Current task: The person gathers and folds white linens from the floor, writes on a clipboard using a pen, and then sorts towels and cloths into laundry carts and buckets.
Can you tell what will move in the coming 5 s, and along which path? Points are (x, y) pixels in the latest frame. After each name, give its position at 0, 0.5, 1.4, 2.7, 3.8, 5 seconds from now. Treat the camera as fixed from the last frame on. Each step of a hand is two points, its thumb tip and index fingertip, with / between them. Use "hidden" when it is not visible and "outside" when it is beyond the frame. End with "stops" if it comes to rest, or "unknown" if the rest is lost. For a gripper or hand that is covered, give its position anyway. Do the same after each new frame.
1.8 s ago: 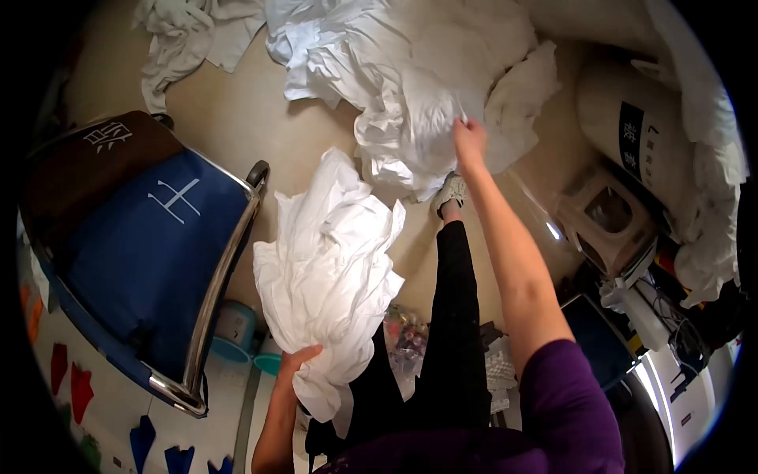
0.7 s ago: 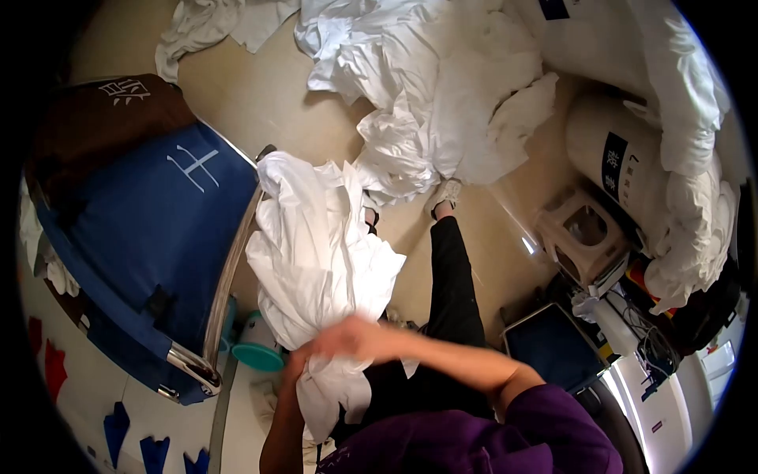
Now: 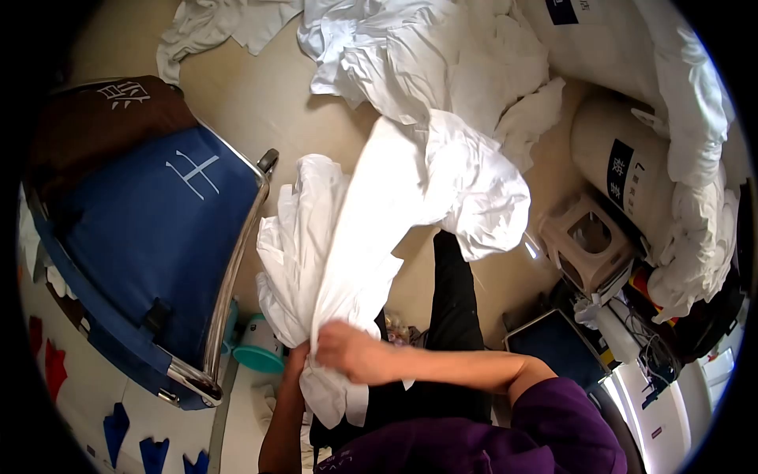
bundle of white linens: (329, 270) (332, 264) (354, 253) (377, 263) hidden hidden
left hand: (314, 342)/(323, 338) (299, 333)/(325, 330) (322, 330)/(324, 319) (340, 321)/(337, 304) unknown
right hand: (339, 368)/(324, 361) (334, 366)/(321, 354) (350, 353)/(341, 350) (397, 398)/(385, 390) unknown

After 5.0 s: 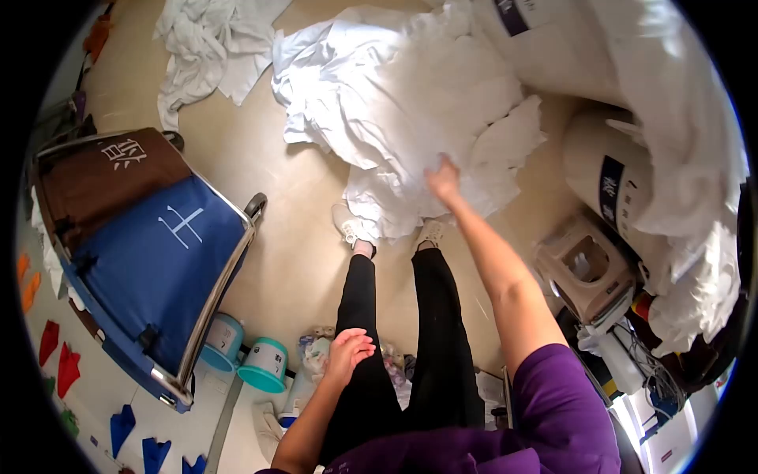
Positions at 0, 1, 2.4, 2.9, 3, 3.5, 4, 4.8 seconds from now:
bundle of white linens: hidden (278, 295) (417, 254) (396, 259) (402, 261) (431, 282) (352, 290) (330, 289)
left hand: (361, 337)/(364, 333) (259, 335)/(242, 316) (395, 317)/(407, 311) (384, 323)/(392, 321) (396, 318)/(403, 318) (398, 341)/(384, 323) (361, 336)/(359, 329) (327, 350)/(308, 336)
right hand: (426, 169)/(439, 154) (428, 171)/(442, 172) (462, 238)/(461, 223) (510, 138)/(521, 130) (500, 161)/(512, 153) (453, 294)/(441, 290) (460, 203)/(465, 206) (394, 172)/(403, 162)

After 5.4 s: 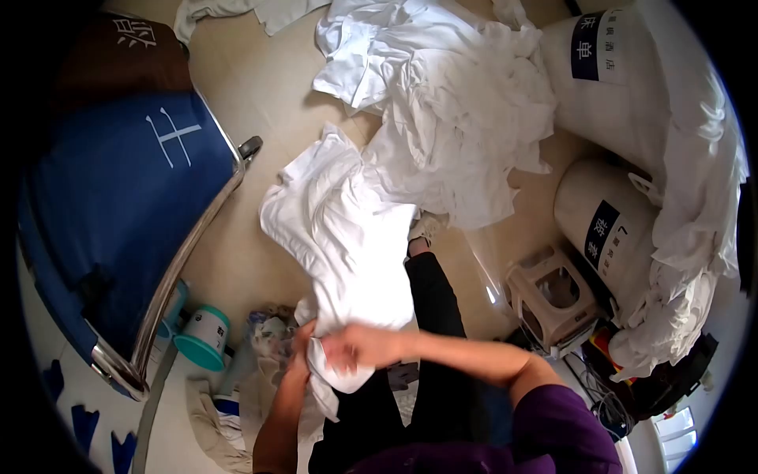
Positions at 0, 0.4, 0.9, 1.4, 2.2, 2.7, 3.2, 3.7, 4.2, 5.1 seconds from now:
bundle of white linens: (349, 255) (297, 265) (357, 267) (349, 268) (369, 283) (320, 297) (353, 276) (361, 277) (378, 261) (362, 283)
left hand: (317, 328)/(325, 327) (305, 336)/(293, 308) (330, 335)/(342, 334) (332, 342)/(318, 329) (334, 348)/(340, 347) (316, 374)/(324, 370) (325, 351)/(335, 346) (355, 362)/(357, 351) (322, 341)/(330, 331) (315, 339)/(327, 325)
right hand: (341, 354)/(330, 347) (440, 109)/(452, 93) (432, 253)/(423, 237) (445, 155)/(458, 151) (360, 345)/(356, 341) (404, 131)/(404, 127) (345, 373)/(333, 368) (468, 97)/(467, 105) (355, 395)/(341, 394) (468, 225)/(472, 225)

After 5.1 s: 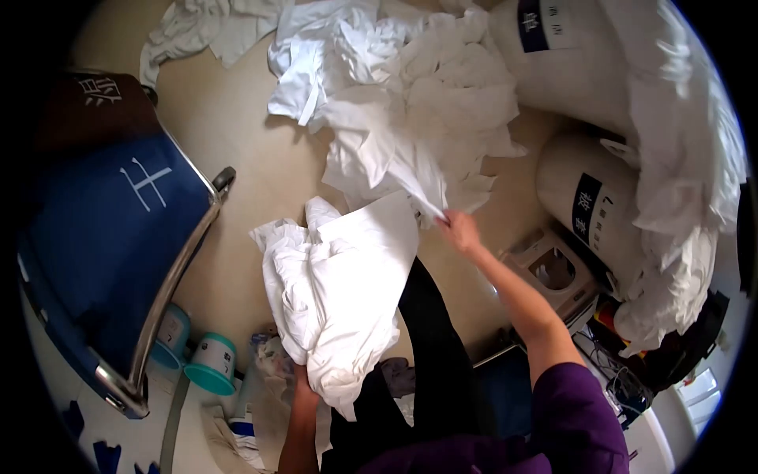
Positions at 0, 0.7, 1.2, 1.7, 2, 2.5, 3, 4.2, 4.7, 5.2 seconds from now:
bundle of white linens: (338, 294) (317, 364) (473, 399) hidden hidden hidden (722, 150) hidden hidden hidden
bundle of white linens: hidden hidden hidden hidden hidden hidden hidden (302, 255) (347, 286) (288, 242)
left hand: (301, 353)/(313, 338) (286, 414)/(295, 388) outside/(363, 465) unknown
right hand: (436, 222)/(442, 221) (438, 437)/(439, 436) outside (605, 426)/(609, 428) (600, 414)/(604, 413) (580, 391)/(582, 387) (455, 319)/(447, 309) (429, 200)/(448, 188) (358, 287)/(350, 279) (405, 183)/(421, 175)

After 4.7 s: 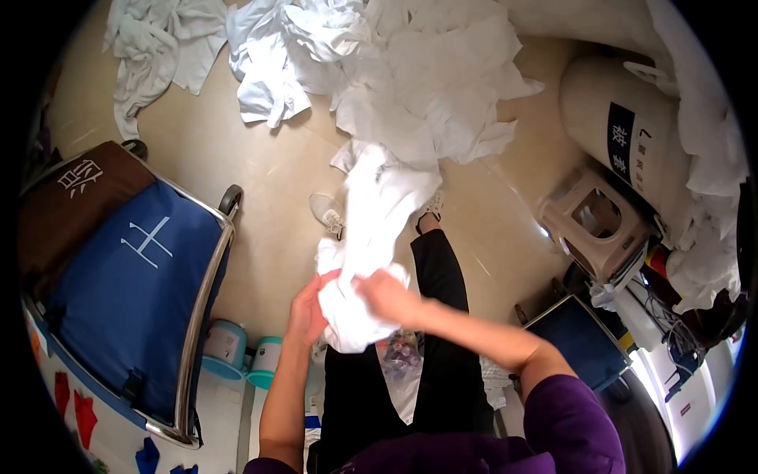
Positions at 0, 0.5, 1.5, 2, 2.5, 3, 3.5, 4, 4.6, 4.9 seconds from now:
bundle of white linens: (359, 290) (294, 254) (270, 239) (316, 229) (256, 275) (275, 238) (303, 216) (351, 236) (292, 276) (304, 266)
left hand: (329, 290)/(335, 276) (288, 293)/(277, 270) (278, 289)/(279, 262) (310, 303)/(312, 288) (271, 325)/(266, 317) (269, 295)/(275, 280) (316, 283)/(290, 264) (316, 303)/(324, 284) (295, 347)/(288, 338) (298, 321)/(297, 299)
right hand: (371, 289)/(361, 282) (413, 153)/(429, 139) (331, 59)/(335, 50) (313, 359)/(312, 355) (278, 126)/(268, 112) (292, 332)/(276, 321) (456, 57)/(455, 35) (334, 351)/(326, 335) (441, 62)/(442, 50) (332, 283)/(333, 274)

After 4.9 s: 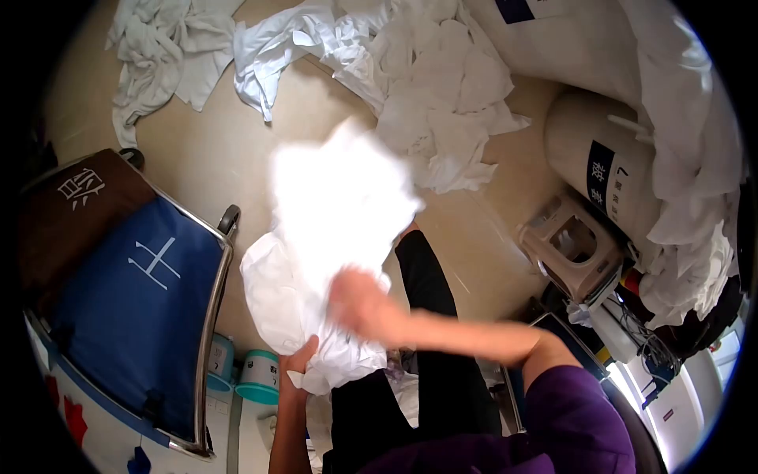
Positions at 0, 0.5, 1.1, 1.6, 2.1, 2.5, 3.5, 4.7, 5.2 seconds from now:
bundle of white linens: (317, 296) (333, 264) (327, 267) (335, 247) (342, 257) (353, 259) (332, 261) (292, 285) outside
left hand: (313, 343)/(309, 324) (321, 320)/(330, 317) (325, 322)/(325, 312) (322, 317)/(332, 310) (321, 320)/(331, 315) (318, 327)/(329, 318) (322, 339)/(333, 331) (291, 343)/(303, 330) outside/(251, 472)
right hand: (344, 311)/(345, 304) (403, 205)/(399, 192) (388, 281)/(378, 271) (350, 282)/(339, 276) (462, 105)/(468, 99) (380, 334)/(363, 323) (428, 70)/(426, 66) (366, 249)/(363, 230) outside

